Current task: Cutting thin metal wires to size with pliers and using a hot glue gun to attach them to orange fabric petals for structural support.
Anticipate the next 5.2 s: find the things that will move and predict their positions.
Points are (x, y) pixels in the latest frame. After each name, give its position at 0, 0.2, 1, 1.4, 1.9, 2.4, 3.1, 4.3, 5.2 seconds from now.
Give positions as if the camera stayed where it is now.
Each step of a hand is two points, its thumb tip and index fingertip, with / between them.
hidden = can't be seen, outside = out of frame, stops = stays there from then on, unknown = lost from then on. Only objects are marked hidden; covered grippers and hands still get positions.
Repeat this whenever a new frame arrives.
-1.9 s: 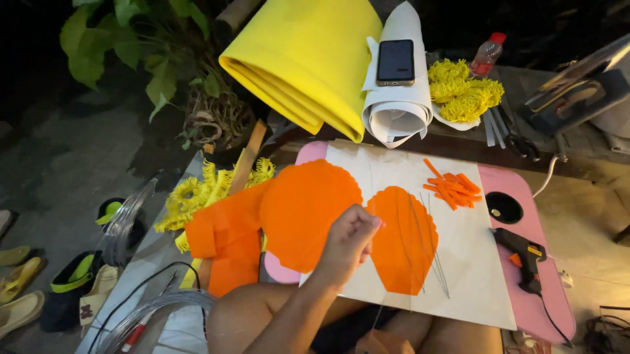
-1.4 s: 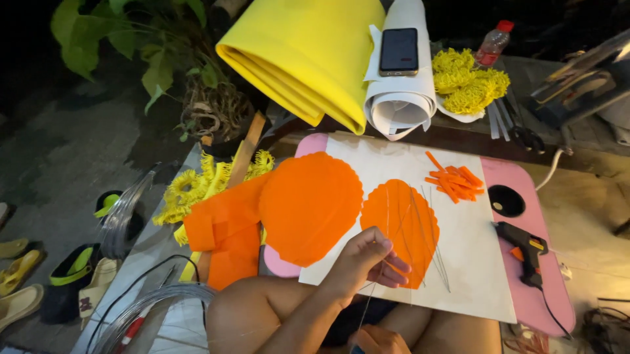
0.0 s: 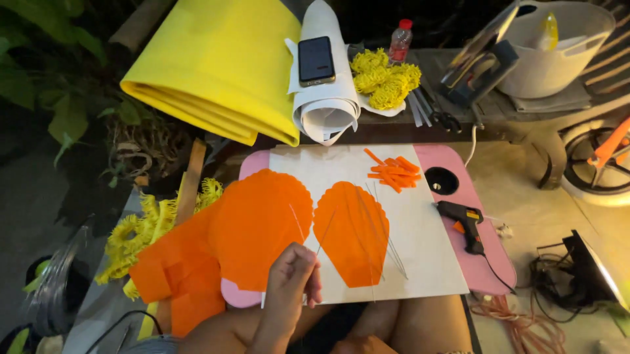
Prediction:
blue-handled needle-nose pliers: hidden (384, 310) (429, 229) (425, 241) stops
long thin metal wire: (307, 248) (290, 253) (259, 270) (253, 280) (258, 277) (260, 276) (261, 279) (263, 283) (264, 285)
left hand: (308, 257)/(313, 267) (295, 262)/(301, 270) (265, 278)/(272, 285) (259, 288)/(266, 294) (263, 284)/(269, 290) (265, 285)/(272, 291) (265, 286)/(272, 293) (267, 289)/(271, 296) (268, 291)/(274, 297)

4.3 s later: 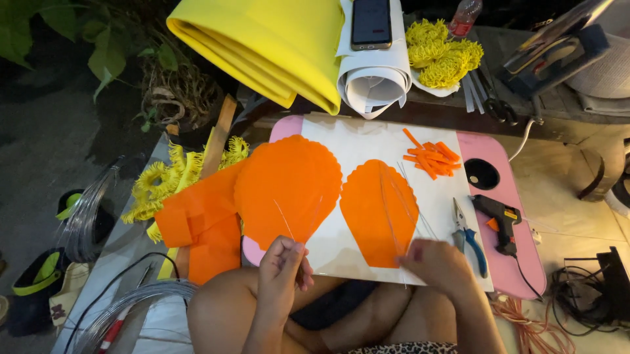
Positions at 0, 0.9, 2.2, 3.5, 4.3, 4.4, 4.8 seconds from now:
long thin metal wire: (294, 240) (296, 242) (296, 243) (355, 260) (358, 252) (360, 251) (369, 250)
short thin metal wire piece: (418, 209) (418, 209) (412, 201) (365, 225) (368, 233) (368, 232) (380, 227)
left hand: (297, 247)/(301, 254) (300, 249)/(304, 255) (300, 250)/(303, 258) (356, 254)/(356, 266) (352, 259)/(361, 254) (352, 260)/(360, 251) (356, 265)/(364, 260)
right hand: (399, 261)/(417, 268) (411, 270)/(414, 263) (389, 216)/(393, 212) (362, 226)/(354, 217) (368, 227)/(360, 211) (373, 221)/(363, 213) (381, 222)/(385, 217)

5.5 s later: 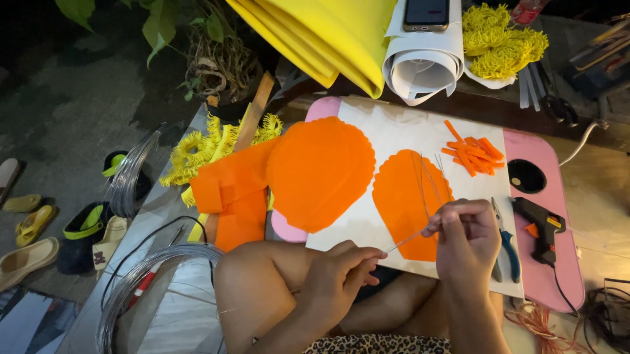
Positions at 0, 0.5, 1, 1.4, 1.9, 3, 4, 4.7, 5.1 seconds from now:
long thin metal wire: (406, 241) (417, 253) (421, 244) (423, 247) (419, 250) (420, 243) (414, 243) (412, 242) (418, 239)
short thin metal wire piece: (448, 216) (457, 233) (462, 231) (463, 235) (454, 236) (457, 238) (445, 227) stops
left hand: (370, 266)/(383, 259) (374, 274)/(389, 270) (387, 261)/(402, 252) (389, 264)/(402, 258) (390, 262)/(403, 257) (374, 257)/(384, 252) (376, 262)/(386, 262) (381, 258)/(378, 264) (383, 260)/(378, 268)
right hand: (449, 215)/(454, 214) (460, 228)/(466, 229) (455, 233)/(458, 235) (456, 236)/(454, 237) (439, 245)/(430, 247) (468, 231)/(464, 232) (411, 244)/(410, 240) (399, 253)/(400, 247) (420, 237)/(406, 246)

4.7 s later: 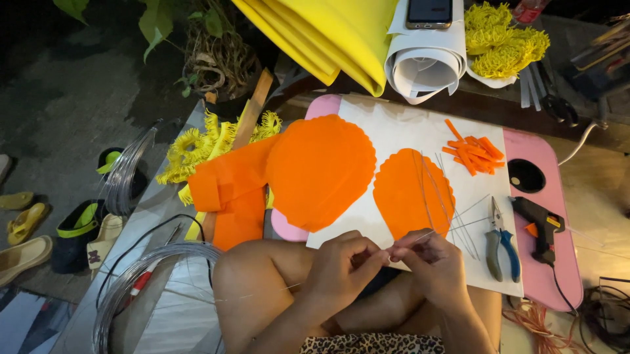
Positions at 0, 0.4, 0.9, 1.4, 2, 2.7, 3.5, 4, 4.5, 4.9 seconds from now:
long thin metal wire: (413, 243) (420, 241) (424, 242) (430, 242) (433, 239) (445, 225) (453, 228) (451, 227) (453, 231) (453, 233)
short thin metal wire piece: (443, 230) (446, 231) (449, 234) (454, 234) (454, 231) (452, 224) (462, 227) (456, 227) (458, 229) (459, 232)
left hand: (383, 259)/(380, 265) (384, 261)/(380, 269) (384, 263)/(379, 269) (385, 263)/(382, 267) (384, 261)/(382, 265) (357, 248)/(367, 249) (394, 256)/(401, 248) (349, 258)/(354, 256) (368, 259)/(372, 258) (367, 260)/(374, 262)
right hand: (399, 254)/(400, 248) (421, 239)/(406, 247) (424, 243)/(412, 246) (438, 239)/(426, 241) (427, 246)/(418, 245) (433, 231)/(433, 230) (431, 239)/(428, 238) (448, 228)/(446, 226) (449, 235)/(447, 232) (450, 236)/(447, 233)

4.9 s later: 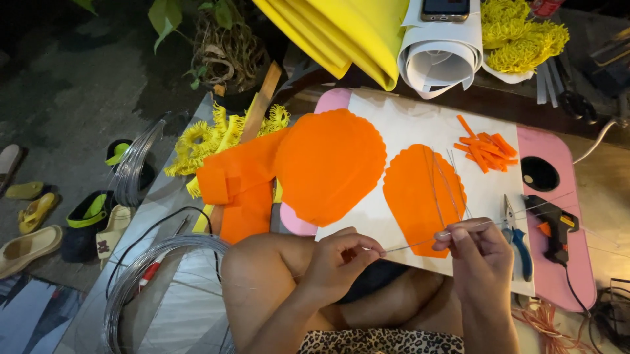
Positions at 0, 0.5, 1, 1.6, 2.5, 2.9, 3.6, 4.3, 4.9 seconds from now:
blue-handled needle-nose pliers: (512, 230) (512, 230) (512, 230) (512, 230) (512, 230) (512, 230) (519, 234) (384, 264) (368, 256)
long thin metal wire: (463, 229) (461, 226) (462, 230) (454, 238) (417, 189) (412, 190) (434, 184) (421, 183) (414, 186)
short thin metal wire piece: (470, 227) (467, 224) (468, 228) (483, 229) (465, 200) (494, 210) stops
left hand: (375, 255)/(381, 257) (361, 260)/(364, 256) (362, 260)/(363, 257) (354, 267)/(356, 263) (334, 263)/(336, 259) (337, 261)/(339, 254) (359, 246)/(350, 243) (357, 246)/(345, 245) (357, 248)/(341, 250)
right hand: (459, 232)/(456, 229) (457, 227)/(454, 224) (457, 232)/(455, 229) (495, 233)/(486, 231) (428, 199)/(430, 193) (475, 215)/(487, 202) (513, 243)/(530, 232) (378, 282)/(364, 255) (363, 280)/(359, 246)

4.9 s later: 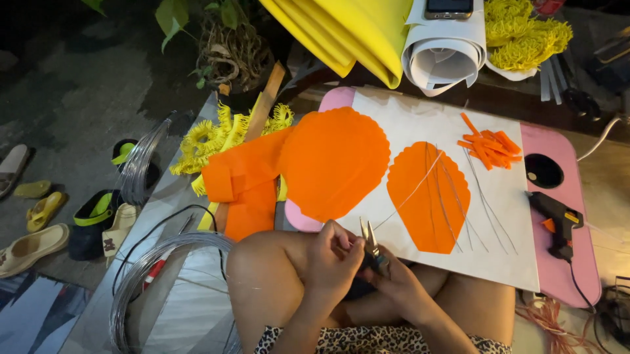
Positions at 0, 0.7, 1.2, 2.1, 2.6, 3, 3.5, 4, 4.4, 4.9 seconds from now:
blue-handled needle-nose pliers: (372, 254) (378, 260) (392, 285) (461, 259) (476, 260) (467, 271) (413, 314) (411, 340) (405, 347) (507, 214)
long thin metal wire: (418, 185) (431, 194) (454, 197) (531, 216) (560, 199) (548, 196) (416, 203) (427, 227) (415, 231) (373, 231)
left hand: (361, 246)/(345, 247) (367, 259)/(351, 263) (369, 289)/(366, 280) unknown
right hand: (367, 278)/(362, 244) (368, 275)/(372, 256) (375, 287)/(377, 276) (439, 255)/(447, 256) (454, 252)/(462, 253) (444, 265)/(452, 266) (410, 320)/(411, 303) (399, 345)/(387, 326) outside/(384, 335) (492, 224)/(513, 227)

